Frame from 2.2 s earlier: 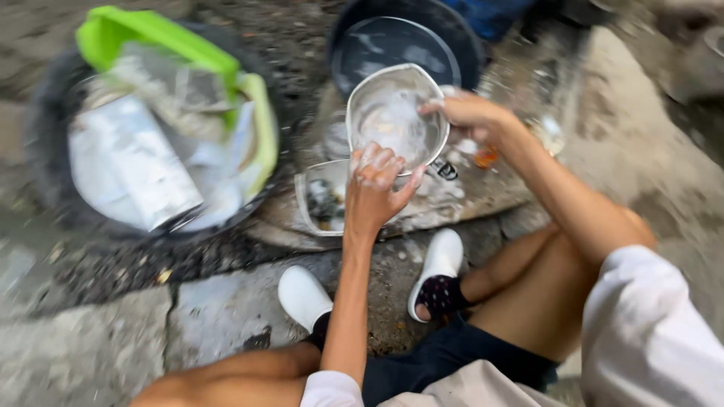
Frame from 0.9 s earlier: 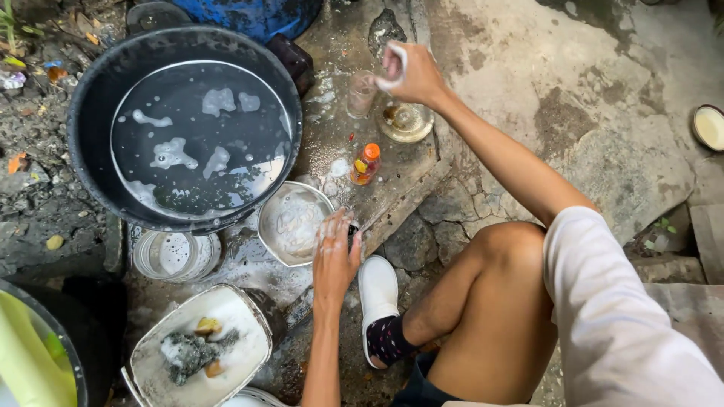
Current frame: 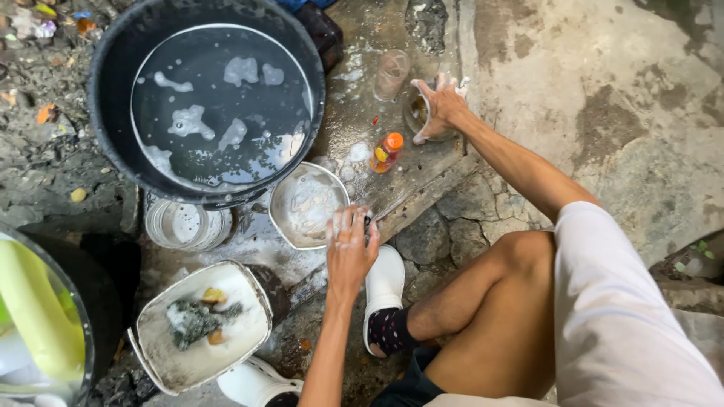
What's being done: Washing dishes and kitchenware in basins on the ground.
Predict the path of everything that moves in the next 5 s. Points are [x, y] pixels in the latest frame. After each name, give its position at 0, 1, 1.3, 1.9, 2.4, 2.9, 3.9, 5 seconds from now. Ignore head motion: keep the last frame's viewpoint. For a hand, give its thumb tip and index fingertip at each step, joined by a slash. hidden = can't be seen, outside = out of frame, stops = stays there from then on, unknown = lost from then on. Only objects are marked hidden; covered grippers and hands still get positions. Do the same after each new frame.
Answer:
metal pot with black handle: [310, 206] [464, 167] [454, 115] [438, 129] stops
clear glass plate: [423, 114] [493, 66] [470, 65] [319, 254] [305, 218] [295, 232] [58, 286] [12, 218]
left hand: [371, 224]/[359, 208] [432, 178]/[410, 162] [443, 140]/[413, 132] [310, 251]/[305, 236] [316, 215]/[290, 214] [303, 231]/[277, 226] [90, 283]/[29, 255] [58, 218]/outside
right hand: [417, 146]/[410, 79] [472, 116]/[487, 24] [458, 117]/[466, 18] [353, 283]/[284, 234] [328, 243]/[276, 200] [318, 242]/[269, 204] [244, 114]/[242, 119] [105, 215]/[107, 220]

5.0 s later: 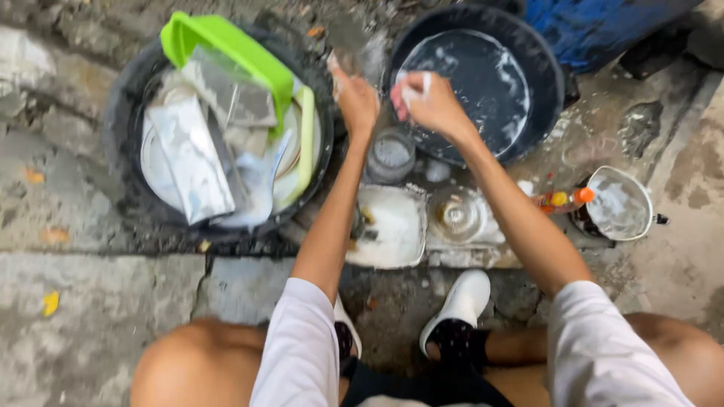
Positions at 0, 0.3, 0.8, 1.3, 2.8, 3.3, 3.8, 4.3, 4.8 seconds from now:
clear glass plate: [356, 68] [362, 108] [366, 163] [365, 170] [380, 193] [375, 183] [386, 182] [380, 191] [379, 211]
yellow-brown sponge: hidden hidden hidden [396, 214] [391, 177] [376, 220] [380, 195] [433, 166] [390, 231]
left hand: [354, 86]/[329, 59] [352, 130]/[335, 103] [355, 185]/[343, 155] [357, 192]/[343, 166] [347, 196]/[352, 174] [326, 198]/[336, 171] [354, 197]/[346, 177] [358, 198]/[347, 182] [355, 195]/[353, 168]
right hand: [402, 100]/[393, 104] [368, 231]/[356, 213] [395, 229]/[402, 220] [391, 228]/[396, 207] [371, 195]/[379, 177] [366, 229]/[363, 211] [366, 207]/[359, 190] [421, 164]/[426, 159] [373, 229]/[384, 221]

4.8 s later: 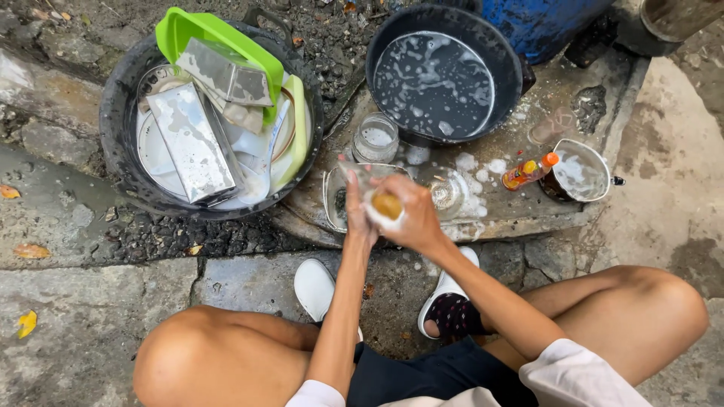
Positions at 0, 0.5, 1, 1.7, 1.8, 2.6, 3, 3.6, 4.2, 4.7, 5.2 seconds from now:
clear glass plate: [371, 194] [357, 193] [368, 173] [369, 172] [365, 164] [371, 169] [366, 182] [372, 198] [361, 188] [407, 171] [479, 201]
yellow-brown sponge: [386, 206] [360, 192] [380, 188] [392, 151] [368, 202] [346, 174] [399, 159] [360, 181] [395, 153] [385, 188] [376, 223]
left hand: [350, 177]/[344, 160] [328, 183]/[350, 156] [353, 178]/[360, 167] [375, 186]/[376, 176] [355, 177]/[357, 164] [354, 178]/[344, 161] [338, 173]/[335, 166] [347, 188]/[363, 166] [342, 187]/[355, 153] [390, 172]/[388, 160] [446, 212]/[442, 207]
right hand: [370, 203]/[379, 196] [343, 181]/[341, 169] [364, 182]/[354, 161] [379, 149]/[377, 135] [367, 179]/[362, 158] [344, 156]/[337, 149] [390, 144]/[394, 142] [354, 179]/[363, 173] [385, 152]/[385, 143] [419, 171]/[420, 162] [496, 203]/[493, 196]

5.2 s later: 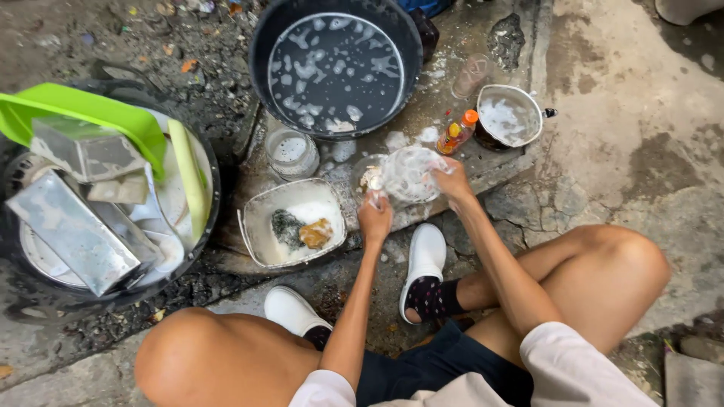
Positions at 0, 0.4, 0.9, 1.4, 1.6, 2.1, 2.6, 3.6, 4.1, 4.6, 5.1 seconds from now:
clear glass plate: [411, 174] [308, 132] [169, 175] [169, 188] [166, 194] stops
clear glass plate: [377, 180] [377, 180] [377, 180] [377, 180] [377, 180] [376, 182] [371, 180] [239, 214] [243, 213] [260, 200] [261, 209]
yellow-brown sponge: [316, 233] [316, 233] [316, 233] [316, 233] [316, 233] [316, 233] [316, 233] [295, 237] [264, 191] [233, 200] [264, 189]
left hand: [382, 196]/[378, 192] [389, 210]/[382, 209] [389, 205]/[370, 191] [381, 201]/[357, 190] [386, 203]/[363, 194] [378, 201]/[352, 195] [375, 195]/[343, 193] [212, 230]/[222, 212] [220, 227]/[206, 205] [249, 219]/[237, 204] [254, 236]/[230, 214]
right hand: [430, 169]/[424, 163] [337, 122]/[325, 108] [168, 141]/[177, 138] [180, 169]/[177, 148] [241, 160]/[242, 155] [397, 176]/[404, 170] [396, 177]/[394, 173] [306, 242]/[308, 234] [239, 193]/[260, 188] [225, 199]/[231, 199] [259, 194]/[261, 179]

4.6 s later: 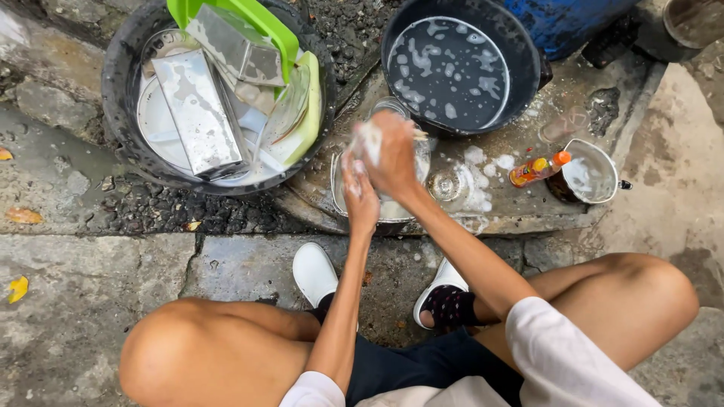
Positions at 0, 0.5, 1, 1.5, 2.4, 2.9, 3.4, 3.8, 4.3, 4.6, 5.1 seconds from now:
clear glass plate: [373, 153] [374, 160] [373, 161] [372, 158] [372, 159] [370, 158] [381, 162] [370, 178] [367, 177] [355, 176] [392, 160]
yellow-brown sponge: [369, 138] [393, 143] [366, 167] [385, 194] [400, 115] [415, 127] [406, 161] [392, 138] [386, 161] [375, 217] [432, 134]
left hand: [358, 164]/[350, 147] [354, 182]/[347, 151] [347, 180]/[327, 162] [351, 175]/[338, 164] [353, 176]/[337, 162] [344, 168]/[327, 157] [376, 155]/[348, 128] [353, 173]/[377, 144] [342, 178]/[371, 134] [333, 181]/[363, 134] [378, 165]/[376, 155]
right hand: [359, 135]/[363, 137] [382, 146]/[393, 133] [356, 179]/[357, 157] [374, 199]/[370, 183] [402, 120]/[395, 115] [409, 128]/[405, 126] [393, 170]/[403, 162] [380, 132]/[380, 133] [375, 158]/[385, 154] [364, 202]/[367, 214] [424, 135]/[431, 130]

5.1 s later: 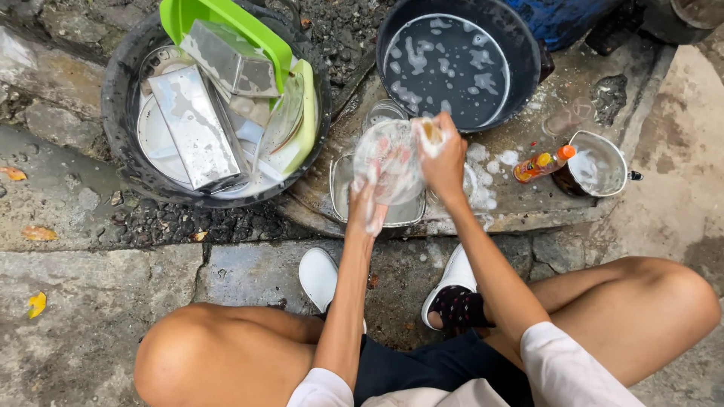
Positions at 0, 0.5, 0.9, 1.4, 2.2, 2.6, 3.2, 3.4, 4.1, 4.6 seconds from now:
clear glass plate: [390, 162] [384, 156] [377, 138] [378, 148] [283, 134] [283, 122] [297, 122] stops
clear glass plate: [453, 186] [453, 186] [453, 186] [453, 186] [453, 186] [453, 186] [453, 186] [463, 193] [484, 146] [367, 112]
yellow-brown sponge: [430, 133] [399, 116] [438, 140] [392, 202] stops
left hand: [376, 168]/[375, 158] [373, 162]/[386, 148] [341, 153]/[350, 139] [386, 173]/[390, 153] [283, 162]/[279, 142] [281, 146]/[275, 135] [480, 218]/[481, 200] [474, 225]/[450, 199] [468, 155]/[419, 124] [360, 113]/[342, 107]
right hand: [420, 136]/[427, 130] [388, 125]/[386, 112] [425, 133]/[429, 136] [391, 105]/[376, 126] [283, 124]/[295, 104] [330, 130]/[331, 128] [475, 198]/[490, 192] [476, 194]/[489, 195] [514, 149]/[522, 151] [425, 133]/[410, 147]

